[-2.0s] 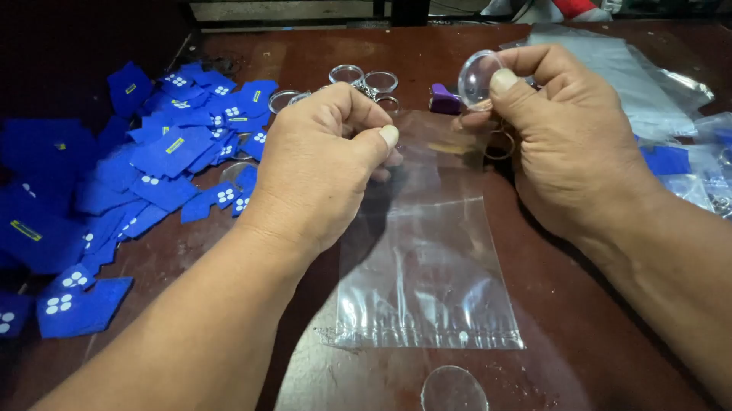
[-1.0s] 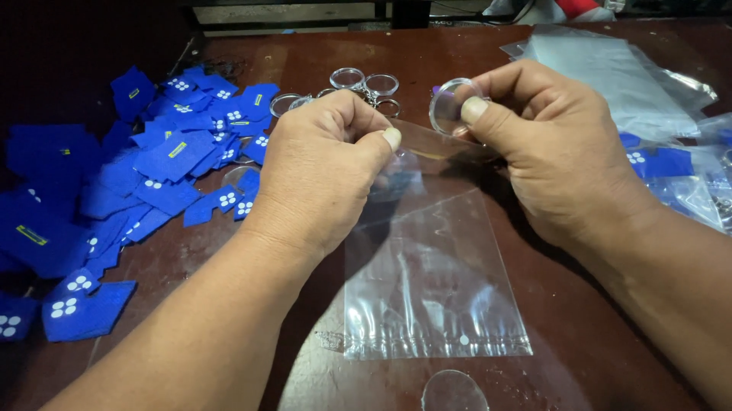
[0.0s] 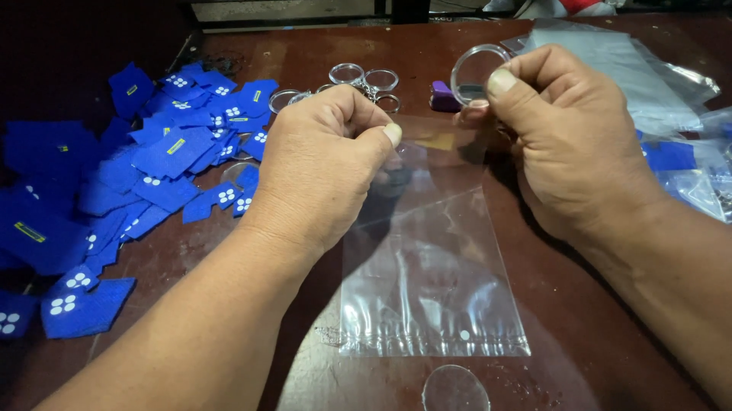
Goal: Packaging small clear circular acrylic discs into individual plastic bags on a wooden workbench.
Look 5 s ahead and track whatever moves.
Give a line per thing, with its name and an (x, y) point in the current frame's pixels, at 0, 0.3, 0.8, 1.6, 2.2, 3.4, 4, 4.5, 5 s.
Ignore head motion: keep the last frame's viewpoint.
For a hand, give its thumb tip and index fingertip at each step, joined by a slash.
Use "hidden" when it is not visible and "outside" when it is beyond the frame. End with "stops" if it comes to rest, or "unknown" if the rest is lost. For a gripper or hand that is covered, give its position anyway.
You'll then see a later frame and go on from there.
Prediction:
clear plastic bag: (426, 237) (424, 240) (422, 241) (422, 244) (421, 246) stops
clear round acrylic keychain with metal ring: (479, 78) (446, 109) (471, 90) (441, 132) (440, 136) (456, 113) (472, 96) (463, 100) (466, 98)
right hand: (491, 71)/(497, 89) (456, 103)/(462, 115) (485, 82)/(486, 89) (448, 122)/(447, 115) (448, 124)/(447, 120) (469, 91)/(471, 107) (488, 70)/(493, 89) (481, 75)/(486, 90) (483, 71)/(483, 90)

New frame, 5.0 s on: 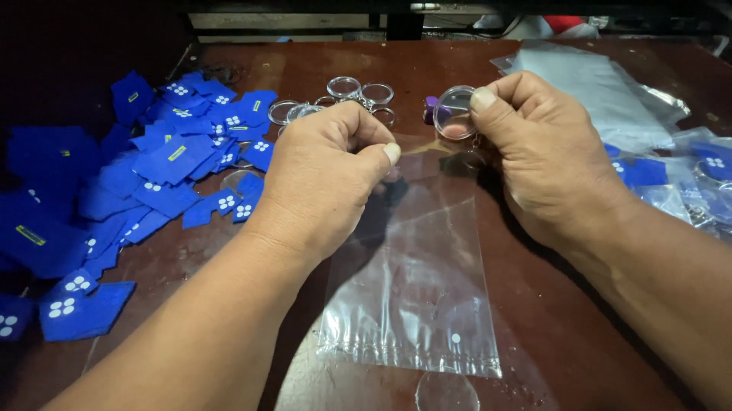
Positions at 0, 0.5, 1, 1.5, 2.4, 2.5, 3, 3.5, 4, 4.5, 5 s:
clear round acrylic keychain with metal ring: (457, 114) (455, 110) (434, 140) (442, 128) (453, 112) (450, 115) (442, 132) (458, 122) (475, 94) (427, 126) (433, 117)
right hand: (473, 90)/(473, 108) (472, 88)/(475, 110) (441, 121)/(452, 134) (454, 105)/(463, 121) (467, 88)/(477, 109) (464, 91)/(473, 111) (454, 109)/(461, 111) (454, 124)/(460, 93) (485, 80)/(488, 96) (437, 121)/(441, 119) (446, 114)/(445, 106)

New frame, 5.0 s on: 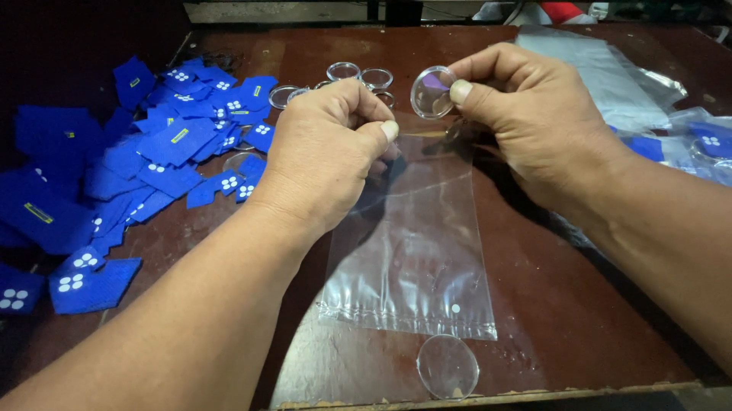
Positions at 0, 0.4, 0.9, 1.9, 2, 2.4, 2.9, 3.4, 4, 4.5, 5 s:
clear plastic bag: (408, 228) (408, 227) (412, 226) (412, 202) (412, 198) (415, 169) (413, 177) (410, 186) stops
clear round acrylic keychain with metal ring: (433, 94) (424, 128) (420, 147) (462, 75) (471, 79) (476, 49) (470, 27) (448, 29) (433, 82) (454, 87) (447, 66)
left hand: (390, 129)/(389, 133) (390, 130)/(389, 136) (388, 126)/(388, 135) (381, 120)/(386, 113) (383, 118)/(388, 109) (382, 96)/(387, 71) (384, 98)/(385, 103) (387, 96)/(389, 109) (392, 102)/(387, 115) (388, 102)/(388, 112) (392, 97)/(392, 110)
right hand: (446, 91)/(445, 83) (440, 100)/(432, 87) (453, 120)/(432, 109) (455, 56)/(456, 29) (467, 41)/(462, 30) (479, 61)/(474, 25) (455, 25)/(461, 17) (444, 19)/(443, 10) (429, 83)/(433, 72) (451, 91)/(453, 79) (443, 70)/(446, 52)

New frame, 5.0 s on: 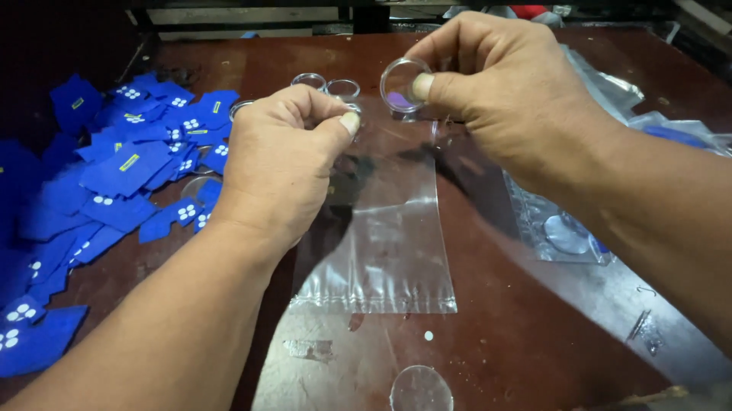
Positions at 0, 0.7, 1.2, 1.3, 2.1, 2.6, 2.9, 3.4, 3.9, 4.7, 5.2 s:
clear plastic bag: (375, 212) (375, 212) (374, 213) (373, 212) (374, 220) (373, 216) (374, 217) (377, 211) (370, 220) (366, 215) (359, 209)
clear round acrylic keychain with metal ring: (405, 87) (402, 78) (409, 73) (410, 61) (388, 119) (390, 103) (388, 109) (387, 103) (380, 140) (353, 170) (331, 267)
left hand: (352, 117)/(352, 131) (353, 122)/(354, 131) (351, 123)/(353, 131) (353, 122)/(353, 133) (355, 124)/(357, 133) (351, 124)/(358, 136) (346, 127)/(357, 127) (349, 124)/(353, 127) (351, 111)/(357, 124) (321, 90)/(328, 103) (329, 97)/(328, 111)
right hand: (402, 91)/(402, 72) (392, 81)/(396, 70) (414, 75)/(411, 58) (405, 59)/(406, 51) (382, 117)/(380, 112) (385, 96)/(392, 95) (381, 103)/(392, 102) (381, 96)/(386, 88) (374, 115)/(371, 100) (402, 121)/(393, 113) (376, 238)/(369, 211)

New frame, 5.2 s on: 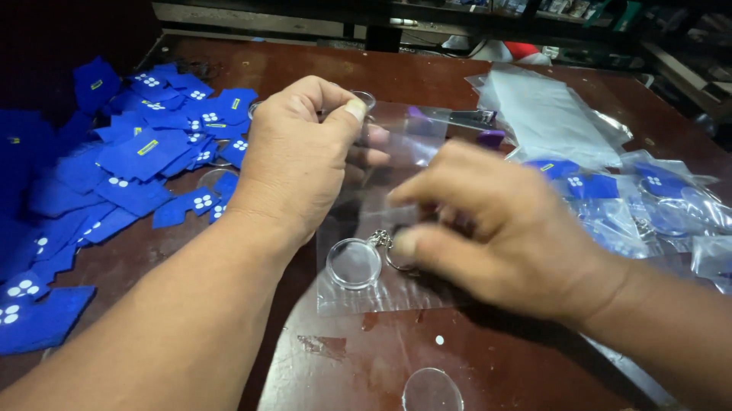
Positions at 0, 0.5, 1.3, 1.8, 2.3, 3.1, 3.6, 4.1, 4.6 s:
clear plastic bag: (380, 211) (373, 203) (367, 201) (368, 206) (396, 216) (399, 216) (396, 222) (392, 221) (390, 226)
clear round acrylic keychain with metal ring: (355, 263) (352, 258) (330, 247) (350, 241) (482, 89) (440, 87) (421, 112) (407, 129) (416, 136)
left hand: (363, 101)/(362, 114) (365, 105)/(368, 116) (365, 112)/(366, 119) (367, 112)/(370, 120) (372, 117)/(368, 128) (373, 119)/(370, 131) (374, 115)/(373, 131) (375, 112)/(375, 127) (383, 106)/(378, 115)
right hand: (401, 238)/(395, 212) (378, 263)/(365, 215) (349, 261)/(365, 239) (350, 268)/(363, 234) (460, 94)/(458, 70) (434, 76)/(430, 80) (408, 105)/(407, 103) (407, 127)/(402, 128) (396, 124)/(393, 113)

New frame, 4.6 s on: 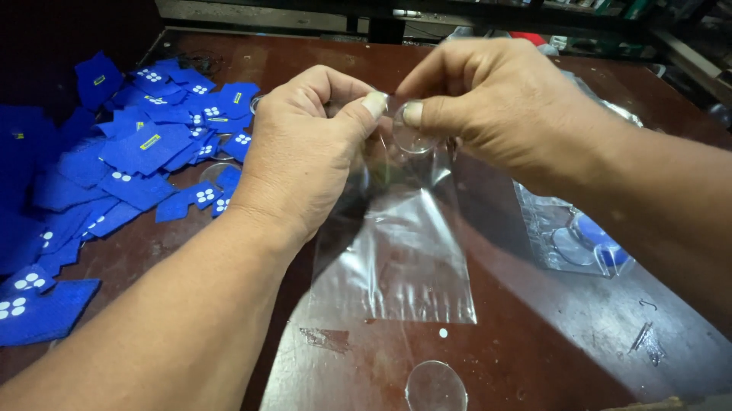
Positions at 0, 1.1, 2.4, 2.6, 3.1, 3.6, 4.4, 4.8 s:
clear plastic bag: (391, 219) (401, 212) (408, 195) (407, 177) (404, 173) (414, 243) (405, 254) (403, 241)
clear round acrylic keychain with metal ring: (416, 128) (392, 118) (412, 152) (415, 133) (410, 140) (410, 190) (432, 200) (442, 195)
left hand: (383, 98)/(378, 107) (378, 119)/(376, 102) (377, 84)/(362, 75) (385, 119)/(374, 121) (366, 87)/(377, 121) (391, 98)/(374, 134) (396, 121)/(393, 113) (389, 137)/(389, 136)
right hand: (397, 116)/(393, 105) (419, 100)/(431, 80) (428, 88)/(437, 106) (449, 70)/(452, 80) (451, 89)/(458, 103) (420, 124)/(425, 113) (418, 128)/(414, 124) (440, 98)/(428, 114)

